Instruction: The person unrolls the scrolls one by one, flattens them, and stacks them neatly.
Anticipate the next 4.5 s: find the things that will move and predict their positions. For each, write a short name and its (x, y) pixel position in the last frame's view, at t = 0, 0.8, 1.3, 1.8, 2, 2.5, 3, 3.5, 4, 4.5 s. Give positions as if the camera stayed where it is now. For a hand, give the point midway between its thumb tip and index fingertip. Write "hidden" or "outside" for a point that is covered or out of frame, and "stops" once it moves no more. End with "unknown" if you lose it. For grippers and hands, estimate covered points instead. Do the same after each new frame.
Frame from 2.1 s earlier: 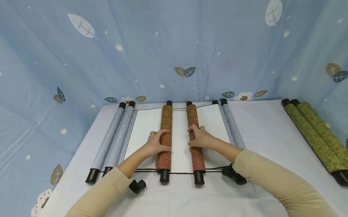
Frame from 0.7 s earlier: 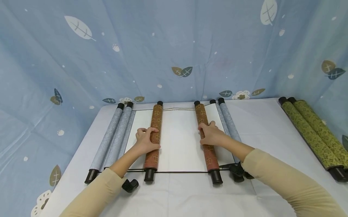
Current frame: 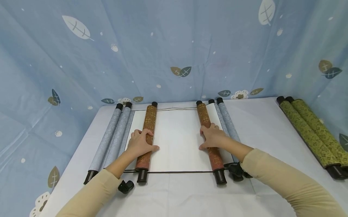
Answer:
left hand: (154, 142) (145, 141) (142, 144) (133, 141) (133, 139) (135, 141) (135, 142) (133, 142) (132, 143) (124, 142)
right hand: (200, 142) (208, 137) (212, 137) (219, 133) (221, 132) (225, 132) (228, 134) (233, 131) (235, 134) (239, 134)

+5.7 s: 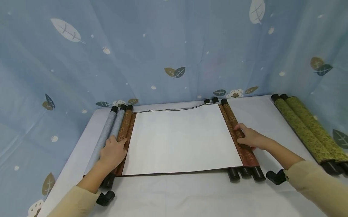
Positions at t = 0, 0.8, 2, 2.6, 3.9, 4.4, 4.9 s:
left hand: (122, 146) (123, 145) (132, 127) (155, 126) (216, 122) (232, 126) (241, 129)
right hand: (236, 136) (236, 136) (270, 119) (297, 113) unknown

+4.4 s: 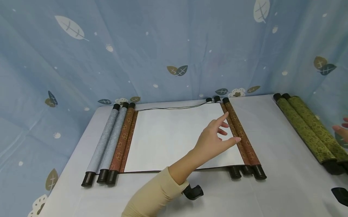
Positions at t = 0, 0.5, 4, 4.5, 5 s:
green patterned scroll: (309, 128) (309, 128) (296, 136) (297, 138) (287, 143)
left hand: (235, 125) (244, 128) unknown

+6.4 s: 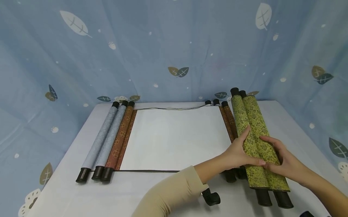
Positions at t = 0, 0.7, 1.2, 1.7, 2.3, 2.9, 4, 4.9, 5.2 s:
green patterned scroll: (258, 141) (232, 134) (210, 132) (193, 132) (181, 134) (178, 137) stops
left hand: (258, 143) (230, 134) (208, 131) (190, 133) (178, 136) (175, 138) (171, 137) (165, 140) (161, 139)
right hand: (263, 151) (234, 134) (211, 129) (194, 131) (182, 133) (177, 139) (185, 138) (193, 138) (194, 138)

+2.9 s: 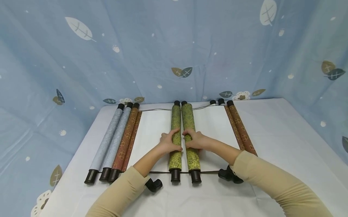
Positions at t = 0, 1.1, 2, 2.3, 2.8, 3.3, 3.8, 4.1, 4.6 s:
left hand: (180, 139) (176, 138) (169, 141) (166, 140) (164, 142) (157, 141) stops
right hand: (182, 140) (189, 139) (198, 139) (199, 138) (201, 143) (207, 140) (212, 136) (215, 135) (217, 138)

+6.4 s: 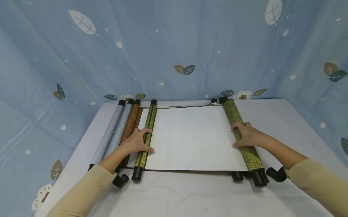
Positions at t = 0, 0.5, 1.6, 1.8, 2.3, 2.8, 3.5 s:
green patterned scroll: (193, 137) (195, 136) (199, 136) stops
left hand: (151, 142) (149, 141) (145, 141) (144, 141) (142, 139) (138, 138) (138, 138)
right hand: (231, 138) (237, 136) (246, 136) (249, 136) (253, 135) (250, 136) (254, 136)

